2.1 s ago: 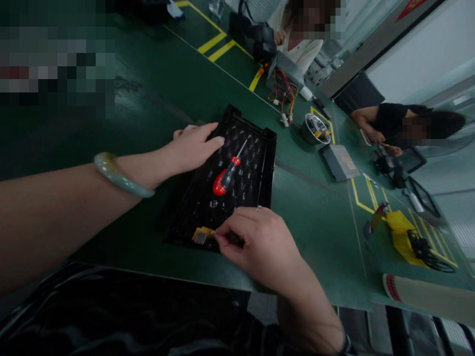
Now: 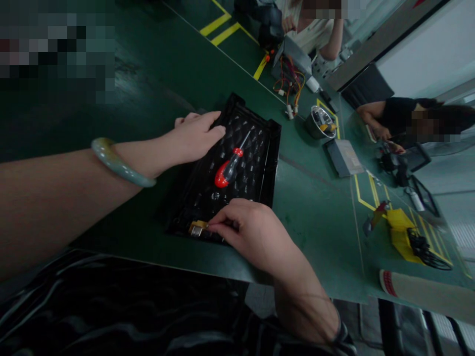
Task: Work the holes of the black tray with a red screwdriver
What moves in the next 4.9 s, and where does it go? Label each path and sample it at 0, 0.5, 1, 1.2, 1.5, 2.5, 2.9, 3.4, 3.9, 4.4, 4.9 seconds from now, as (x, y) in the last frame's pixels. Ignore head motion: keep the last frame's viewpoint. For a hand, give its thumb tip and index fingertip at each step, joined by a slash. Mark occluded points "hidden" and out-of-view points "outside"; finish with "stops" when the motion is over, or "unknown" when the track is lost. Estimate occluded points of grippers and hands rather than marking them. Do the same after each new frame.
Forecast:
red and black screwdriver: (232, 163) (232, 163) (235, 161) (236, 167) (282, 156) (326, 178) (326, 178) (332, 181) (321, 182) (314, 183) (311, 184)
left hand: (226, 127)/(221, 114) (224, 125)/(221, 113) (226, 129)/(223, 116) (227, 130)/(223, 115) (228, 130)/(220, 108) (238, 170)/(238, 167) (233, 197)/(235, 187) (229, 189)/(229, 190) (210, 209)/(202, 207) (203, 211)/(195, 212) (197, 212)/(188, 211)
right hand: (211, 227)/(211, 229) (217, 212)/(210, 213) (236, 178)/(219, 166) (242, 178)/(227, 167) (282, 171)/(297, 144) (340, 187)/(357, 167) (349, 187)/(358, 170) (357, 194)/(360, 174) (344, 196)/(347, 173) (333, 199)/(334, 174) (334, 200)/(333, 172)

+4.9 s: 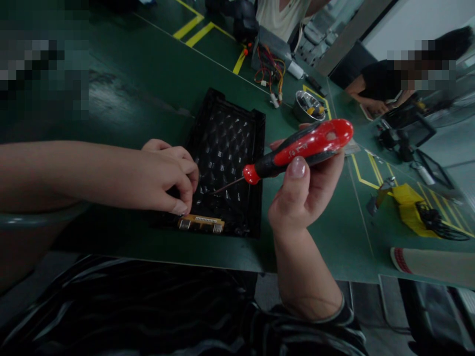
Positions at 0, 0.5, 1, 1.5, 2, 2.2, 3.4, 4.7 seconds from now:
red and black screwdriver: (286, 157) (288, 159) (287, 168) (253, 178) (250, 177) (249, 177) (297, 164) (312, 155)
left hand: (187, 207)/(178, 207) (187, 207)/(179, 204) (190, 194)/(184, 201) (185, 197)/(179, 198) (185, 198)/(182, 197) (184, 197)/(182, 198) (192, 192)/(185, 198) (215, 185)/(221, 182)
right hand: (297, 161)/(301, 138) (300, 167)/(301, 140) (292, 186)/(309, 139) (255, 206)/(280, 152) (252, 208)/(273, 152) (252, 206)/(272, 150) (285, 166)/(319, 114) (320, 149)/(338, 114)

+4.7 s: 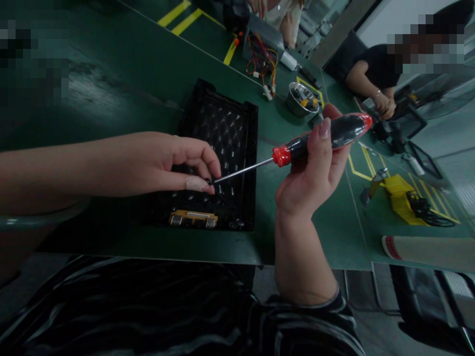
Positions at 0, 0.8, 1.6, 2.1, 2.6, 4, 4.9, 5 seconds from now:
red and black screwdriver: (304, 145) (320, 147) (330, 156) hidden hidden (262, 142) (293, 139) (295, 138)
left hand: (206, 179)/(213, 176) (217, 203)/(210, 206) (222, 202)/(214, 204) (214, 203)/(213, 208) (215, 201)/(215, 205) (190, 92)/(187, 108) (210, 159)/(210, 148) (208, 155)/(209, 147)
right hand: (311, 138)/(329, 102) (337, 133)/(353, 112) (353, 149)/(373, 105) unknown

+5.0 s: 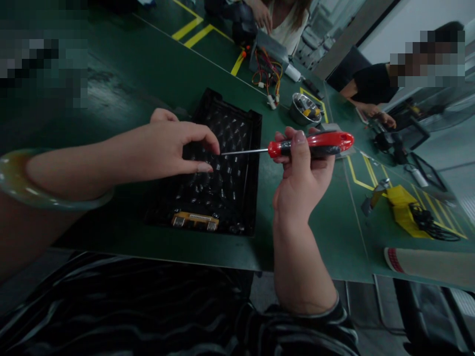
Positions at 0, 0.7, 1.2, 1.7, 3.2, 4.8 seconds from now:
red and black screwdriver: (296, 147) (301, 150) (326, 159) (321, 157) (326, 180) hidden
left hand: (212, 160)/(214, 152) (213, 161)/(211, 159) (219, 211)/(220, 221) (223, 213)/(218, 218) (228, 203)/(223, 206) (227, 220)/(226, 215)
right hand: (298, 134)/(310, 134) (310, 133)/(318, 134) (313, 152)/(339, 139) (308, 157)/(338, 145) (331, 175)/(335, 154) unknown

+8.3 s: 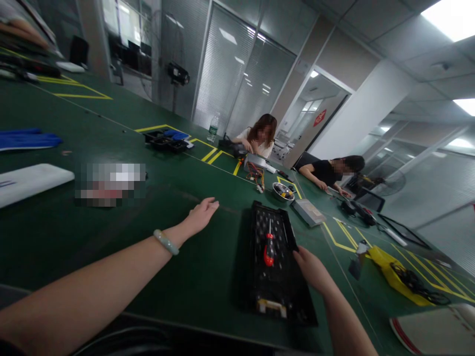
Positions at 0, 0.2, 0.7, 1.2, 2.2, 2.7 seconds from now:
black perforated tray: (278, 262) (310, 276) (333, 285) (330, 280) stops
small yellow circuit board: (272, 308) (272, 308) (272, 308) (343, 332) (343, 331) (346, 336)
right hand: (294, 250)/(289, 250) (328, 267)/(324, 265) (349, 282)/(348, 284) (350, 327)/(348, 331) (358, 336)/(351, 330) (345, 315)/(341, 317)

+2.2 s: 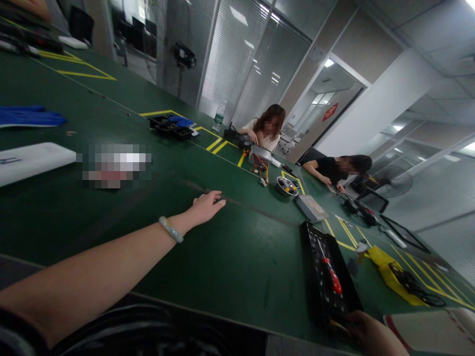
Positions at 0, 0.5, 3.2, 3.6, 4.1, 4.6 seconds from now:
black perforated tray: (329, 277) (330, 277) (220, 226) stops
small yellow circuit board: (339, 325) (344, 330) (213, 233) (213, 233) (216, 234) (219, 235)
left hand: (224, 200)/(222, 193) (224, 201)/(221, 193) (219, 197)/(216, 186) (217, 196)/(215, 185) (213, 235)/(216, 239) (215, 242)/(212, 238)
right hand: (352, 330)/(346, 324) (341, 310)/(337, 312) (249, 221)/(250, 224) (198, 257)/(201, 250) (196, 259)/(194, 254) (237, 231)/(232, 230)

